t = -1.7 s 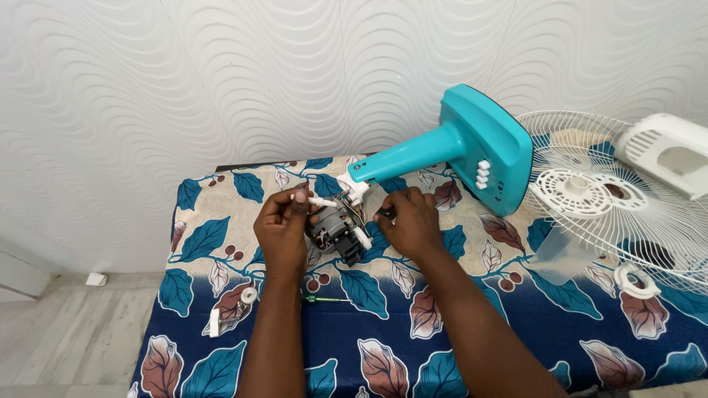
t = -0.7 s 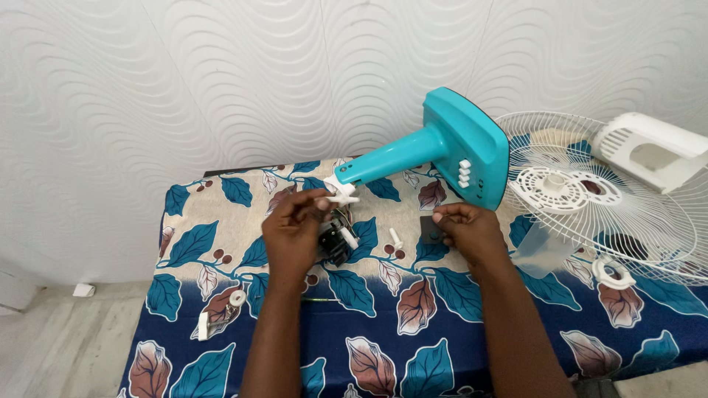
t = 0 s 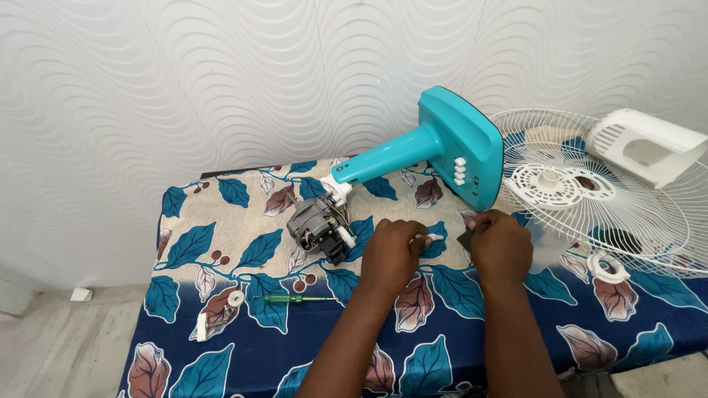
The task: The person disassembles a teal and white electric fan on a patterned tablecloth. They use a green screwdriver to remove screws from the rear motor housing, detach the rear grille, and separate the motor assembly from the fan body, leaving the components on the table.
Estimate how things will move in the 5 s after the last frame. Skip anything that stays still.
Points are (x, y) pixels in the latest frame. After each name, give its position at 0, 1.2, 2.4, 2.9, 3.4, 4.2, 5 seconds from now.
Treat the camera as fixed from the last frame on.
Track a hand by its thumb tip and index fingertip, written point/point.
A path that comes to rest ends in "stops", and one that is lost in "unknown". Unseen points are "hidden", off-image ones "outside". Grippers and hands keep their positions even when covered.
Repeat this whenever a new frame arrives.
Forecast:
white plastic link arm: (434, 237) hidden (465, 239) stops
black plastic gearbox cover: (466, 238) hidden (481, 249) stops
green screwdriver: (294, 298) (294, 298) (294, 298) (300, 296) (325, 292) (353, 221) (348, 217)
left hand: (428, 239)/(425, 234) (427, 256)/(440, 247) (301, 206)/(298, 199) (297, 205)/(302, 214) (292, 205)/(302, 209) (301, 204)/(298, 209) (301, 204)/(298, 209)
right hand: (471, 220)/(476, 223) (464, 237)/(467, 225) (367, 270)/(365, 263) (312, 308)/(312, 292) (340, 293)/(337, 286) (337, 219)/(335, 214) (341, 219)/(341, 206)

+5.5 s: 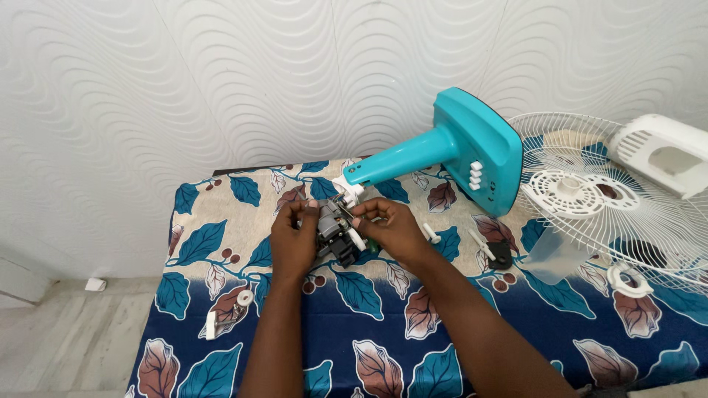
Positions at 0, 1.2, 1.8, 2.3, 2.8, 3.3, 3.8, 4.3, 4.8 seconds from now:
green screwdriver: (356, 221) (358, 224) (358, 227) (355, 226) (356, 222) (360, 222) (358, 210) (379, 204) (376, 207)
grey fan motor on teal stand: (336, 232) (329, 225) (329, 226) (323, 222) stops
left hand: (314, 204)/(313, 209) (306, 201)/(307, 202) (309, 203)/(305, 199) (304, 198)/(295, 192) (331, 209)/(304, 186) (349, 243)/(323, 196) (342, 243)/(323, 205) (348, 242)/(327, 209) (346, 240)/(327, 214)
right hand: (354, 223)/(353, 213) (351, 228)/(348, 210) (348, 225)/(347, 211) (352, 230)/(345, 207) (354, 232)/(346, 200) (360, 230)/(348, 200) (362, 219)/(357, 206) (385, 193)/(385, 197) (379, 197)/(381, 200)

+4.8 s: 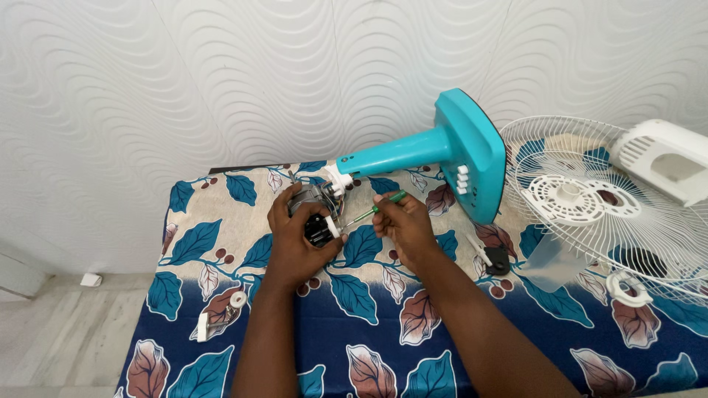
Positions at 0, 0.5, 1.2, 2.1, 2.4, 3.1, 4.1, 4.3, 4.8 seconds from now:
green screwdriver: (375, 209) (376, 209) (373, 210) (374, 208) (373, 208) (377, 214) (372, 224) stops
right hand: (378, 199)/(380, 202) (376, 200)/(378, 204) (379, 207)/(387, 186) (378, 207)/(385, 185) (374, 204)/(384, 183) (387, 208)/(387, 182) (345, 228)/(344, 211) stops

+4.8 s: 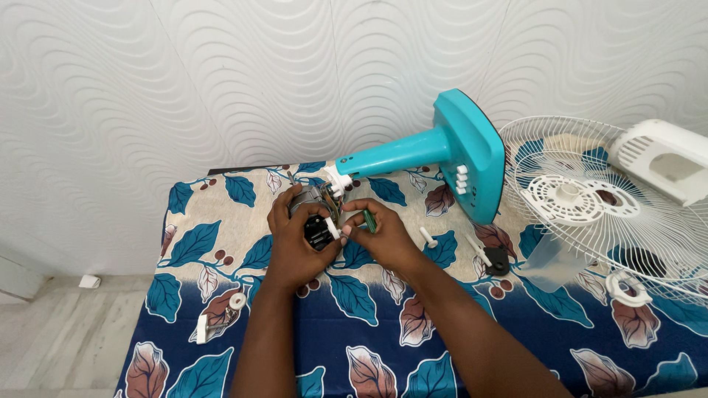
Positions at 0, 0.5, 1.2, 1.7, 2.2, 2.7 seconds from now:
green screwdriver: (371, 223) (370, 223) (371, 223) (376, 220) (380, 217) (385, 213)
grey fan motor on teal stand: (317, 222) (317, 222) (318, 223) (321, 216) (319, 211) (314, 206)
left hand: (343, 243)/(325, 215) (344, 243)/(325, 215) (345, 243)/(325, 215) (349, 237)/(343, 221) (352, 235)/(349, 223) (353, 230)/(347, 220)
right hand: (345, 231)/(344, 210) (344, 229)/(342, 210) (347, 231)/(344, 209) (352, 226)/(351, 207) (355, 223)/(356, 205) (360, 216)/(360, 200)

